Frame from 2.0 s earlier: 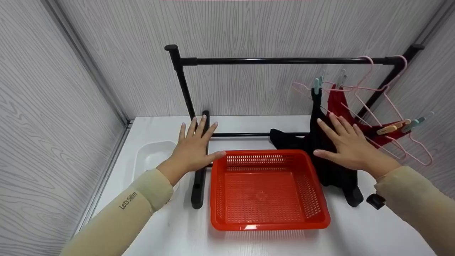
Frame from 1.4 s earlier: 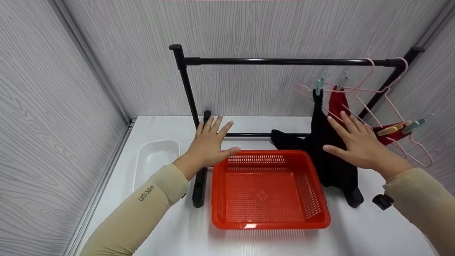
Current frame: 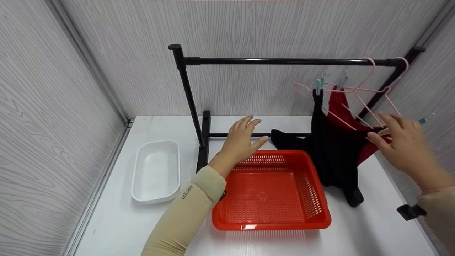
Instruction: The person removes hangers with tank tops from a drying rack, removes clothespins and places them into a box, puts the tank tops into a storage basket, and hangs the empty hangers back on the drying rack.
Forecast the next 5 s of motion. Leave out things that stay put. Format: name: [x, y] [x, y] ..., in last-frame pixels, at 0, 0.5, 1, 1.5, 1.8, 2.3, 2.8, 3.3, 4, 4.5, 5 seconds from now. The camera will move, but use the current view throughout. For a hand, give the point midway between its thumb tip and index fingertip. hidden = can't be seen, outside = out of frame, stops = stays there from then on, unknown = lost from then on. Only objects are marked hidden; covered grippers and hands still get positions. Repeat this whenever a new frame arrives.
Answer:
pink wire hanger: [356, 105] [356, 105] [356, 105] [356, 105] [356, 105] [356, 104] [345, 103] [348, 100] [341, 104] [331, 105] [322, 108]
black tank top: [333, 151] [333, 151] [333, 151] [333, 151] [333, 151] [332, 149] [331, 147] [332, 146] [329, 145] [325, 146] [319, 148]
teal clothespin: [318, 87] [318, 87] [318, 87] [318, 87] [318, 87] [318, 86] [308, 86] [309, 85] [299, 91] [287, 92] [278, 96]
yellow clothespin: [384, 132] [384, 132] [384, 132] [384, 132] [392, 129] [392, 128] [390, 124] [393, 122] [394, 122] [386, 119] [377, 119]
right hand: [370, 120] [383, 125] [392, 133] [390, 135] [386, 134] [385, 135] [384, 131] [389, 129] [388, 128] [378, 124] [369, 125]

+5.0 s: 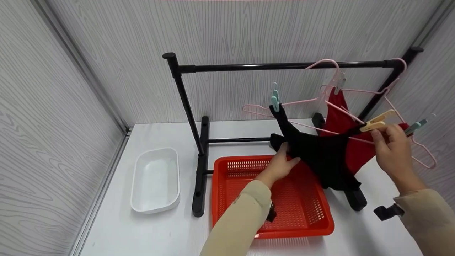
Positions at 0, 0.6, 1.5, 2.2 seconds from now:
pink wire hanger: [321, 112] [323, 112] [331, 106] [340, 97]
black tank top: [318, 155] [318, 156] [311, 150] [298, 137]
teal clothespin: [275, 101] [277, 101] [285, 92] [291, 79]
yellow clothespin: [376, 123] [379, 125] [386, 124] [389, 120]
left hand: [292, 146] [289, 152] [275, 130] [267, 110]

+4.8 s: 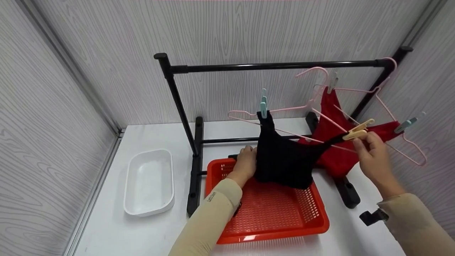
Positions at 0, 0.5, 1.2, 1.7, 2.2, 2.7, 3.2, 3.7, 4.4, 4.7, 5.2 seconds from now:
pink wire hanger: [307, 119] [308, 118] [320, 111] [324, 106] [320, 109] [314, 115] [307, 123] stops
black tank top: [284, 159] [284, 159] [290, 149] [288, 146] [287, 154] [284, 165] [281, 171] [280, 171] [279, 174] stops
teal clothespin: [264, 107] [265, 105] [275, 94] [278, 88] [275, 92] [269, 100] [264, 109] stops
yellow clothespin: [358, 132] [359, 131] [368, 128] [371, 126] [367, 128] [362, 131] [356, 134] stops
left hand: [256, 152] [259, 149] [259, 134] [259, 130] [260, 141] [258, 159] [256, 169] [248, 155] [251, 165] [251, 172] [252, 170]
right hand: [350, 136] [350, 136] [358, 132] [360, 131] [357, 131] [351, 135] [348, 138] stops

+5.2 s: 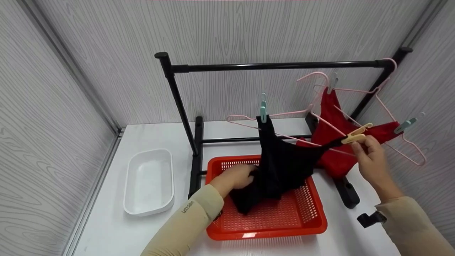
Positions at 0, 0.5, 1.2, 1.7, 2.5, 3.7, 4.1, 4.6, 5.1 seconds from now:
pink wire hanger: [306, 124] [305, 124] [303, 126] [300, 128] stops
teal clothespin: [263, 110] [263, 111] [260, 114] [257, 114] [255, 117] [249, 117] [244, 116] [225, 118] [202, 124]
yellow clothespin: [355, 135] [355, 135] [353, 137] [350, 138] [348, 139] stops
left hand: [252, 170] [250, 155] [250, 123] [254, 112] [255, 118] [247, 113] [243, 114] [226, 119] [203, 125]
right hand: [349, 140] [347, 140] [344, 140] [343, 143] stops

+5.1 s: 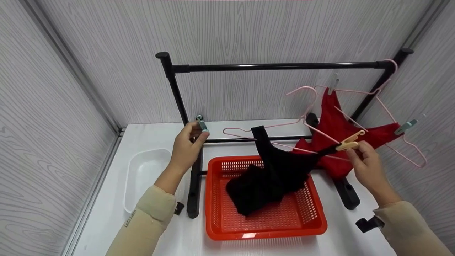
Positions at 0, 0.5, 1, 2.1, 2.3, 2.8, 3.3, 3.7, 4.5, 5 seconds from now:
teal clothespin: [202, 124] [177, 140] [165, 159] [158, 184] [157, 187] [158, 189] [158, 189] [159, 189] [153, 194] [153, 194]
left hand: [203, 125] [180, 138] [166, 157] [157, 184] [156, 188] [155, 190] [155, 189] [155, 189] [155, 182] [163, 166]

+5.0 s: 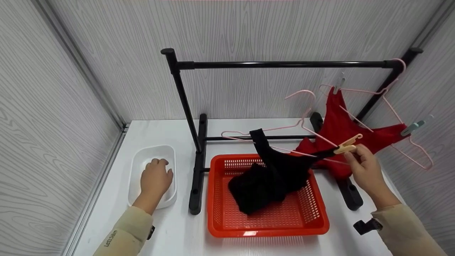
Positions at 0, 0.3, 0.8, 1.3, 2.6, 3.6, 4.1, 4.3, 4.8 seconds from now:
pink wire hanger: [299, 135] [299, 136] [298, 135] [297, 135] [294, 134] [288, 135] [284, 138] stops
black tank top: [274, 178] [274, 179] [274, 179] [273, 179] [280, 185] [260, 163] stops
yellow clothespin: [348, 146] [348, 146] [346, 145] [344, 146] [341, 147] [336, 146] stops
left hand: [166, 163] [176, 155] [202, 143] [226, 135] [291, 132] [324, 134] [332, 138] [332, 138] [329, 144]
right hand: [340, 149] [340, 150] [338, 149] [337, 150] [334, 150] [329, 150] [328, 152] stops

